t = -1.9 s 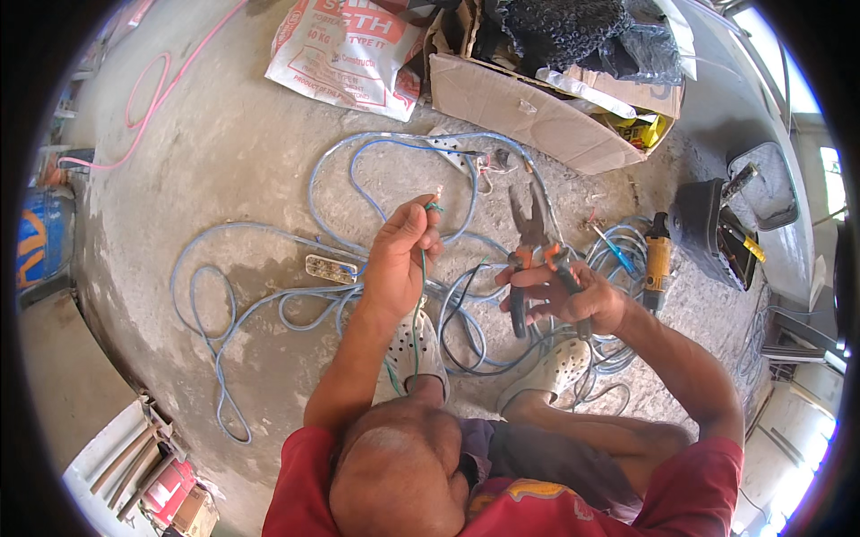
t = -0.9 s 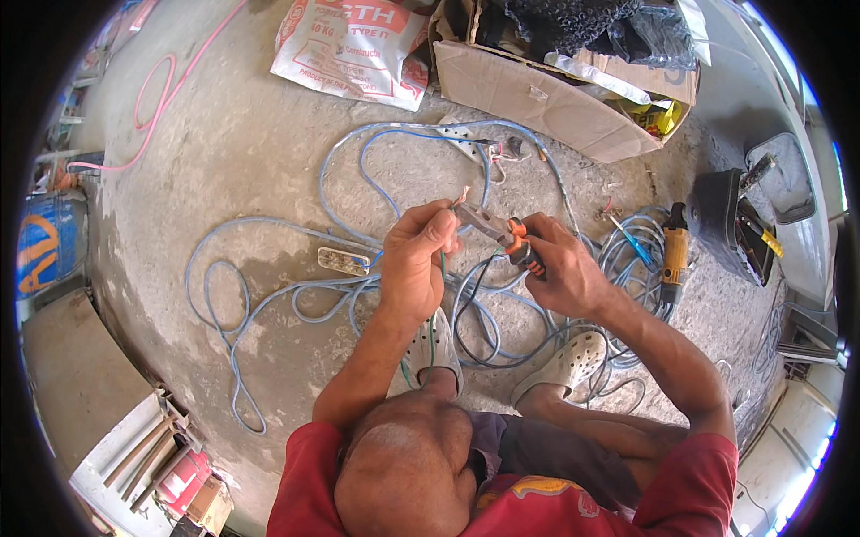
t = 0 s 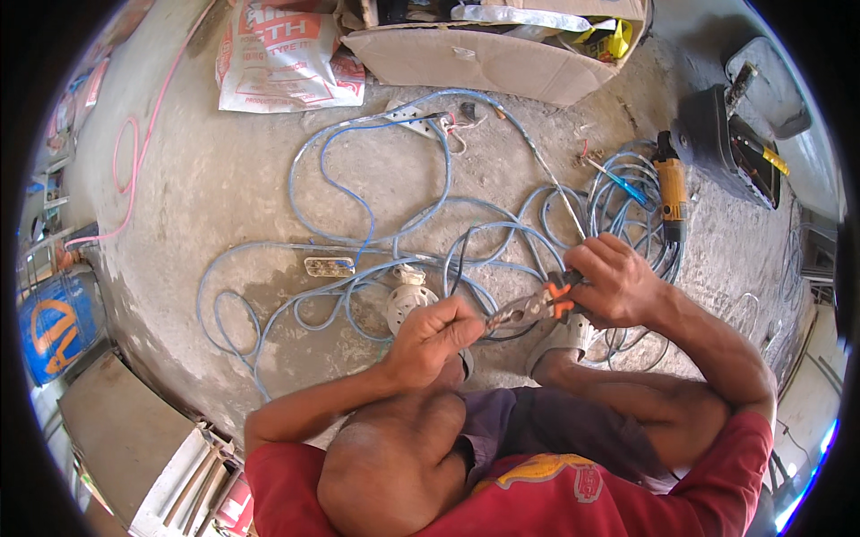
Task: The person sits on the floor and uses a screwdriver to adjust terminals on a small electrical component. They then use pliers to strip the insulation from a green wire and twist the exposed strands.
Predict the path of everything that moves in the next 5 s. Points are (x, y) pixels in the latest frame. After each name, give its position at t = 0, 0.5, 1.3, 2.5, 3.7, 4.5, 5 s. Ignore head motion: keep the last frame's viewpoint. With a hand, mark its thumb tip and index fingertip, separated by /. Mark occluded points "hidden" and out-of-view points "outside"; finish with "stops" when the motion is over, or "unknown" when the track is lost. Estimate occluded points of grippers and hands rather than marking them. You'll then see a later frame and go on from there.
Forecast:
orange and grey pliers: (543, 303) hidden hidden (523, 223) (523, 223) (523, 223) (530, 217)
thin green wire: (482, 326) (323, 355) (445, 267) (383, 294) (390, 291) (415, 246) (306, 324)
left hand: (481, 322)/(476, 334) (313, 277)/(333, 269) (453, 222)/(453, 214) (364, 192)/(369, 187) (370, 197)/(374, 190) (378, 179)/(404, 186) (399, 197)/(397, 199)
right hand: (588, 303)/(583, 288) (661, 217)/(651, 194) (494, 231)/(486, 211) (397, 197)/(394, 216) (398, 198)/(389, 201) (400, 194)/(401, 182) (415, 210)/(422, 197)

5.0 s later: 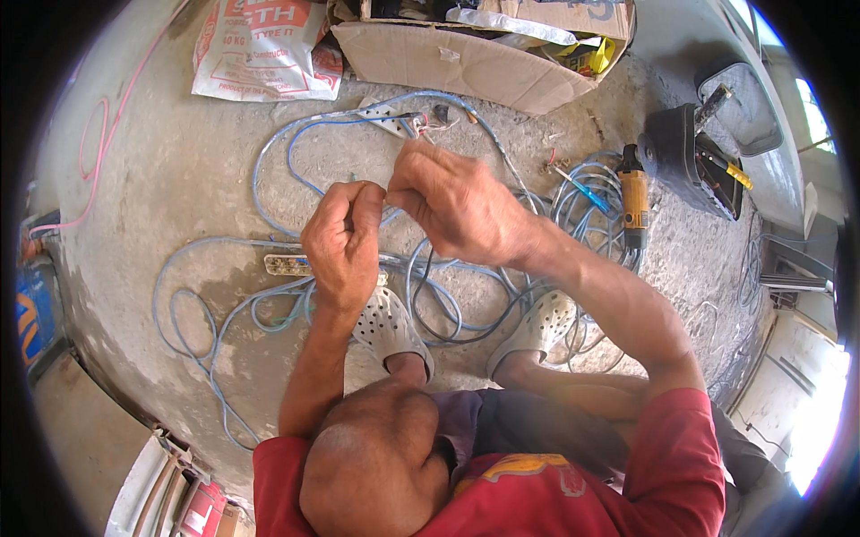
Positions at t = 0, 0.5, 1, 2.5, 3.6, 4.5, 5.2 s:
orange and grey pliers: (499, 220) (498, 219) (514, 228) (501, 225) (498, 236) (497, 235) (504, 264)
thin green wire: (275, 320) (288, 319) (299, 314) (273, 326) (277, 324) (278, 322) (281, 318)
left hand: (379, 189)/(375, 192) (393, 211)/(395, 202) (402, 216)/(403, 216) (419, 228)/(414, 223) (415, 239)/(415, 234) (414, 239)/(412, 232) (421, 246)/(423, 236)
right hand: (397, 203)/(406, 190) (518, 252)/(521, 229) (568, 285)/(522, 239) (560, 253)/(543, 243) (554, 256)/(523, 232) (551, 256)/(519, 229) (568, 312)/(538, 301)

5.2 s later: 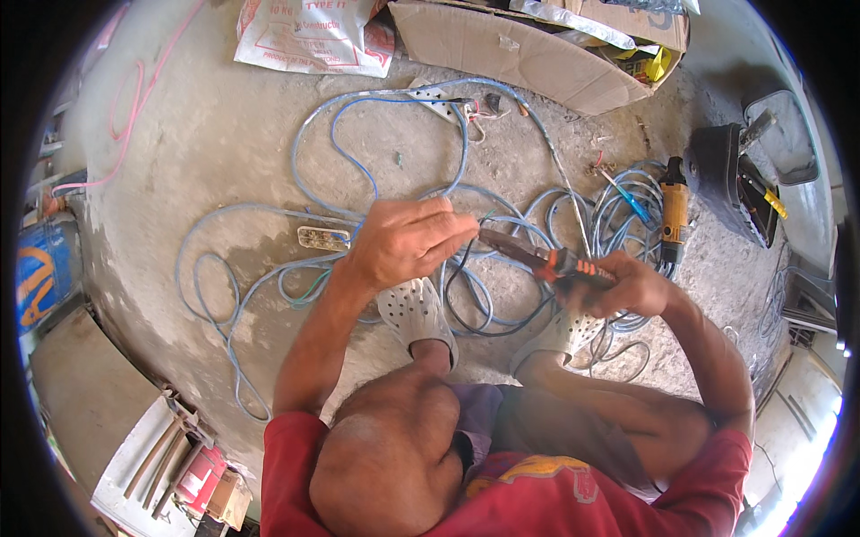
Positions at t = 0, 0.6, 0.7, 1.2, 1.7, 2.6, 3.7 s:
orange and grey pliers: (546, 262) (540, 227) (538, 230) (540, 240) (541, 224) (542, 227) (548, 227)
thin green wire: (312, 293) (311, 298) (311, 298) (334, 274) (310, 298) (311, 303) (317, 239)
left hand: (466, 234)/(470, 223) (454, 214)/(451, 209) (455, 214)/(451, 206) (458, 218)/(460, 210) (451, 207)/(453, 205) (459, 221)/(460, 215) (456, 221)/(456, 220)
right hand: (603, 319)/(574, 304) (593, 270)/(556, 228) (588, 271)/(552, 230) (584, 281)/(561, 250) (587, 279)/(555, 237) (599, 258)/(574, 225) (596, 264)/(563, 229)

